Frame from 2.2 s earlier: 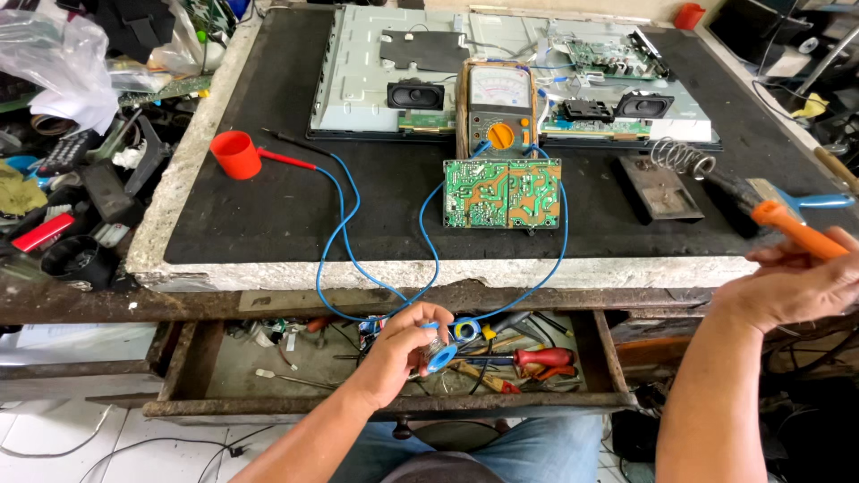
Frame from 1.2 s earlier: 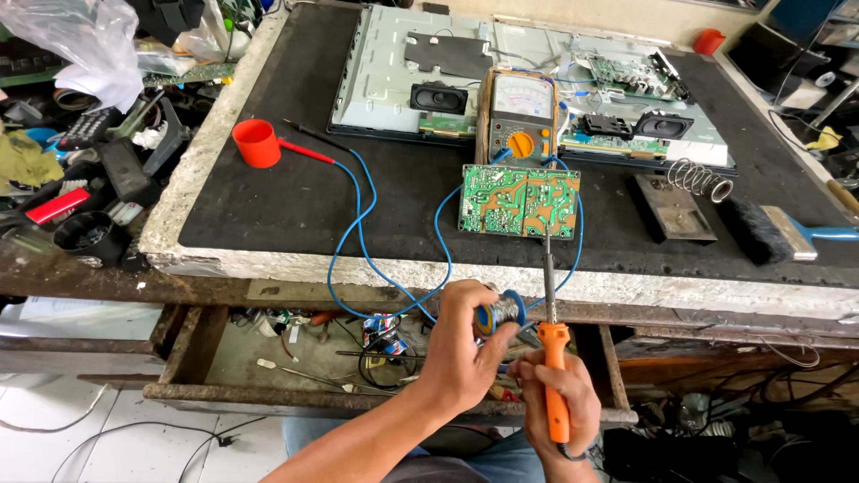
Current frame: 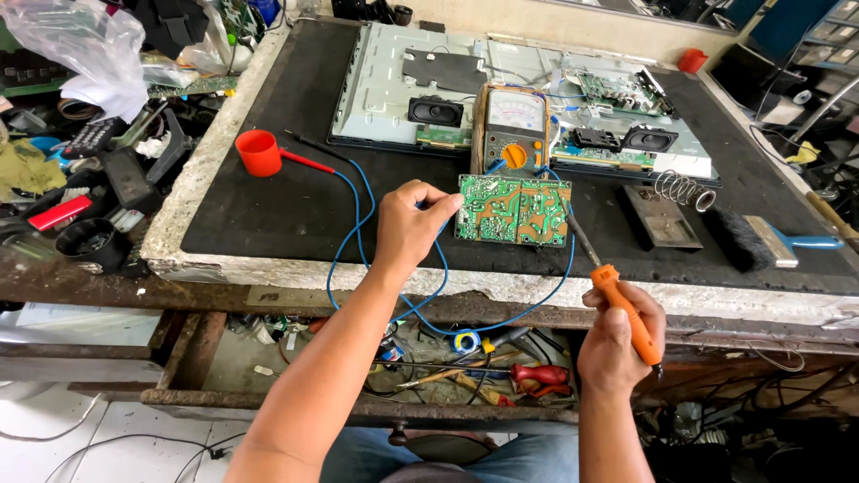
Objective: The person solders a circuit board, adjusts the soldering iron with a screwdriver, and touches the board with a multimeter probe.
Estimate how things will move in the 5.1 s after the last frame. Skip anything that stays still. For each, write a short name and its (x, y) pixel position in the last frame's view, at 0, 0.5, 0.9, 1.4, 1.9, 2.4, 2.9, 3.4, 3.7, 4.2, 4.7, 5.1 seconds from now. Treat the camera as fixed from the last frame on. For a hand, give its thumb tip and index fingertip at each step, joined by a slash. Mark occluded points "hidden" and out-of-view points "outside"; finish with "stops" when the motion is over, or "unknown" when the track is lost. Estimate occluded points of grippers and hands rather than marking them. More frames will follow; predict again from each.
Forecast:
orange-handled soldering iron: (608, 282) (572, 289) (569, 289) (565, 289) (565, 286) (562, 288) (557, 290) (550, 293) (558, 295) (758, 453) (734, 427) (640, 326)
blue spool of solder wire: (427, 212) (443, 226) (445, 227) stops
left hand: (458, 198)/(452, 210) (467, 231)/(462, 234) (469, 231)/(462, 236) (470, 233)/(464, 237) (470, 235)/(464, 238) (469, 233)/(464, 238) (471, 234)/(465, 237) (473, 231)/(465, 236) (477, 230)/(467, 232) (477, 228)/(470, 230) (480, 223)/(471, 226) (474, 224)/(465, 236)
right hand: (617, 316)/(625, 290) (570, 304)/(593, 299) (567, 304)/(588, 298) (565, 304)/(584, 299) (565, 303)/(585, 297) (563, 304)/(581, 298) (551, 307)/(571, 299) (543, 312)/(559, 303) (553, 316)/(568, 306) (770, 471)/(779, 472) (741, 438)/(753, 442) (645, 350)/(665, 342)

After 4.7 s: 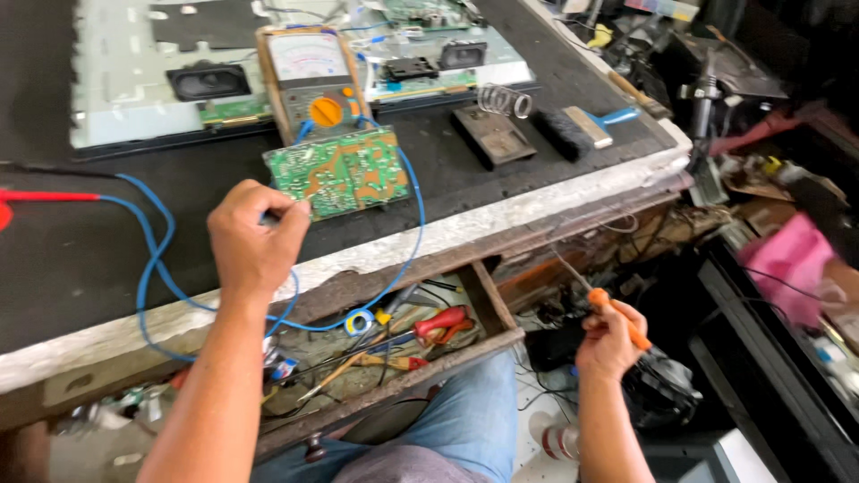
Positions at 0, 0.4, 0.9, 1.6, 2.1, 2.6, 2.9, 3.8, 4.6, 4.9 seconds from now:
orange-handled soldering iron: (600, 299) (494, 253) (420, 235) (422, 230) (422, 227) (433, 224) (427, 228) (163, 283) (286, 358) (323, 349)
blue spool of solder wire: (270, 219) (268, 219) (273, 221) (275, 220) (276, 219) hidden hidden (176, 216) stops
left hand: (304, 205)/(294, 211) (296, 209)/(290, 225) (301, 217)/(294, 225) (303, 216)/(296, 225) (302, 216)/(296, 225) (224, 179)/(219, 190) (238, 195)/(183, 171) (162, 330)/(199, 311) (283, 385)/(289, 384) (321, 370)/(321, 391)
right hand: (606, 306)/(615, 305) (503, 275)/(519, 259) (425, 253)/(442, 238) (430, 248)/(442, 234) (431, 244)/(441, 226) (445, 243)/(454, 224) (447, 264)/(455, 233) (417, 354)/(413, 351) (424, 292)/(431, 281) (456, 323)/(473, 312)

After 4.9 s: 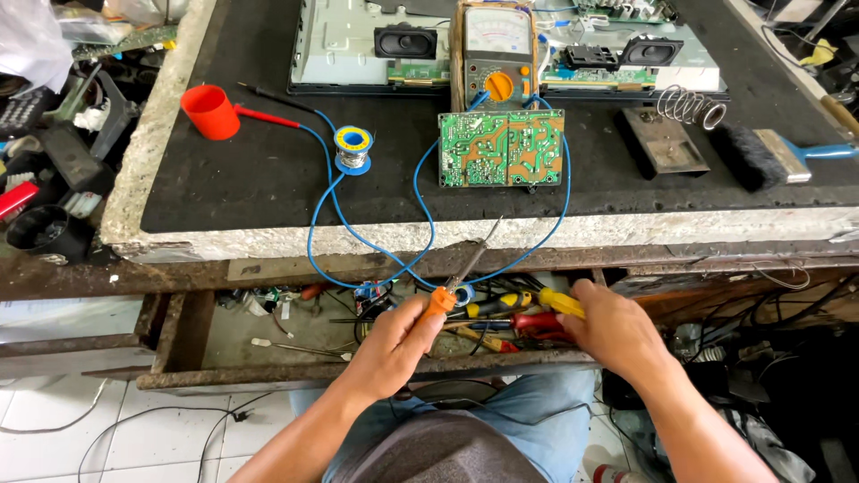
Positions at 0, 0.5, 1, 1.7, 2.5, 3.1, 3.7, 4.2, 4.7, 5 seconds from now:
orange-handled soldering iron: (443, 301) (458, 297) (460, 303) (459, 308) (463, 315) (466, 321) (470, 326) (471, 329) (463, 317) (475, 324)
yellow-handled tool with metal shaft: (553, 299) (587, 307) (574, 304) (570, 308) (565, 317) (606, 307) (605, 303) (591, 304) (599, 311) (593, 304)
left hand: (439, 318)/(432, 337) (454, 321)/(464, 307) (458, 326)/(462, 325) (456, 329)/(463, 319) (460, 336)/(467, 331) (460, 343)/(467, 334) (462, 353)/(473, 339) (463, 350)/(457, 355) (458, 339)/(458, 344) (468, 353)/(471, 344)
right hand: (563, 319)/(584, 314) (595, 338)/(618, 312) (583, 334)/(602, 308) (588, 331)/(591, 308) (561, 340)/(582, 312) (599, 329)/(621, 302) (597, 323)/(627, 302) (586, 326)/(605, 302) (596, 334)/(616, 309) (588, 325)/(616, 301)

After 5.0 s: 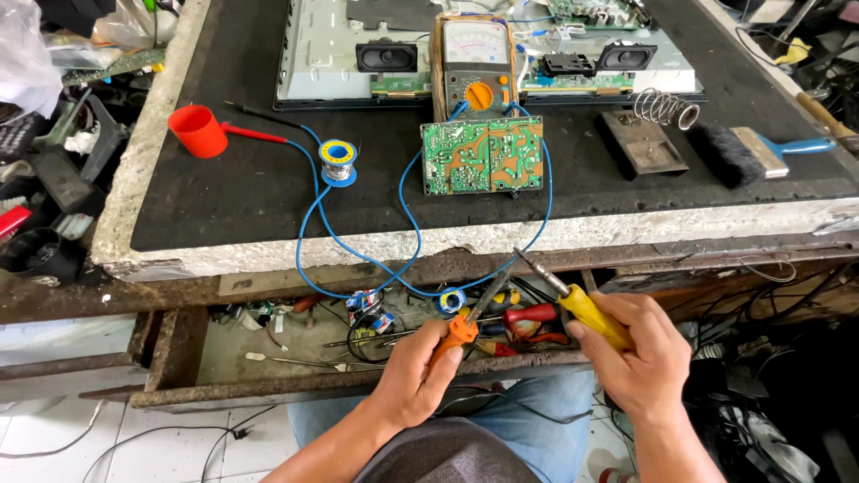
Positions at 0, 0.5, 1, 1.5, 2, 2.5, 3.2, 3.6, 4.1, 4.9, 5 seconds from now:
orange-handled soldering iron: (463, 327) (466, 334) (466, 334) (467, 336) (465, 335) (463, 332) (454, 317) stops
yellow-handled tool with metal shaft: (577, 302) (613, 296) (587, 296) (602, 285) (612, 280) (601, 278) (565, 313) (563, 312) (563, 309) (577, 298) (576, 303)
left hand: (457, 357)/(461, 348) (459, 356)/(467, 341) (459, 356)/(469, 338) (461, 357)/(470, 341) (459, 358)/(470, 334) (458, 353)/(467, 338) (448, 346)/(462, 317) (450, 347)/(462, 323) (449, 345)/(459, 318) (441, 326)/(468, 339) (438, 326)/(471, 346)
right hand: (573, 323)/(598, 298) (606, 321)/(638, 295) (586, 322)/(610, 292) (600, 311)/(625, 283) (607, 308)/(638, 279) (596, 306)/(627, 279) (565, 336)/(584, 310) (564, 336)/(583, 309) (561, 333)/(582, 303) (577, 328)/(591, 294) (575, 331)/(589, 300)

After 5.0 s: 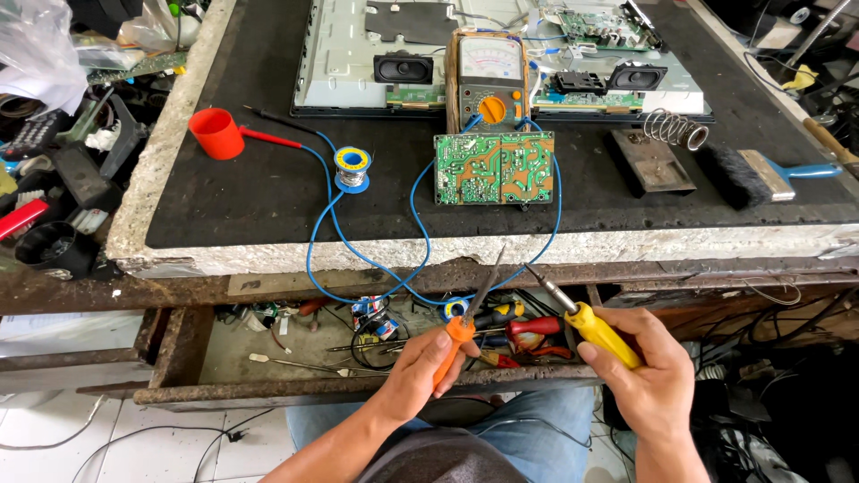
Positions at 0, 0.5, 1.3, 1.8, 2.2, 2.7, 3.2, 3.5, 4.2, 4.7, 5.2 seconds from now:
yellow-handled tool with metal shaft: (584, 318) (570, 326) (568, 325) (566, 330) (559, 330) (566, 339) (619, 301) (587, 299) (590, 287) (603, 279) (569, 296)
left hand: (447, 335)/(478, 356) (443, 335)/(476, 348) (445, 334)/(474, 353) (443, 336)/(469, 360) (436, 338)/(459, 363) (440, 343)/(462, 368) (456, 348)/(464, 333) (468, 352)/(468, 330) (469, 353)/(464, 339) stops
right hand: (583, 346)/(597, 316) (570, 349)/(588, 319) (570, 350)/(584, 319) (566, 360)/(589, 305) (570, 348)/(565, 325) (564, 361)/(578, 345) (615, 320)/(625, 303) (589, 326)/(598, 299) (590, 312)/(604, 283) (601, 303)/(619, 278) (570, 320)/(583, 292)

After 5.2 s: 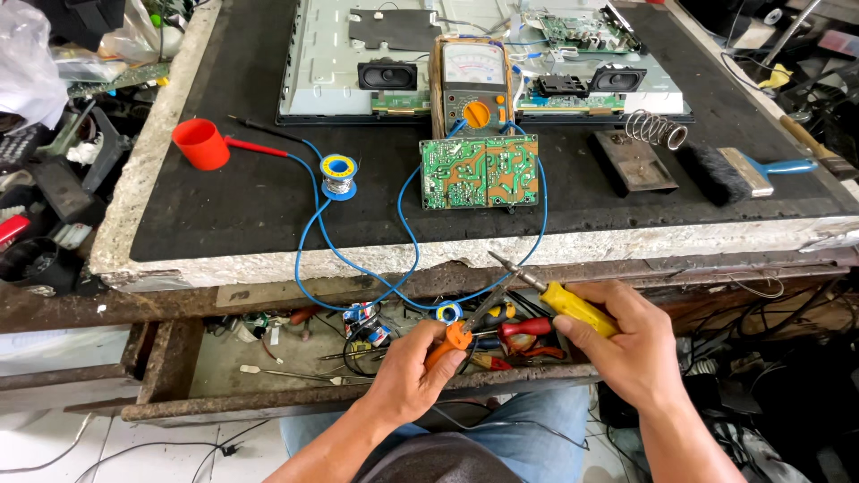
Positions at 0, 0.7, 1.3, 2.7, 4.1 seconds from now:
orange-handled soldering iron: (458, 334) (442, 316) stops
yellow-handled tool with metal shaft: (558, 298) (548, 310) stops
left hand: (459, 356)/(451, 344) (425, 326)/(457, 335) (425, 327)/(458, 338) (446, 339)/(440, 322) (448, 342)/(442, 331)
right hand: (560, 321)/(572, 293) (549, 332)/(564, 302) (548, 333)/(565, 303) (543, 336)/(551, 305) (545, 334)/(559, 307)

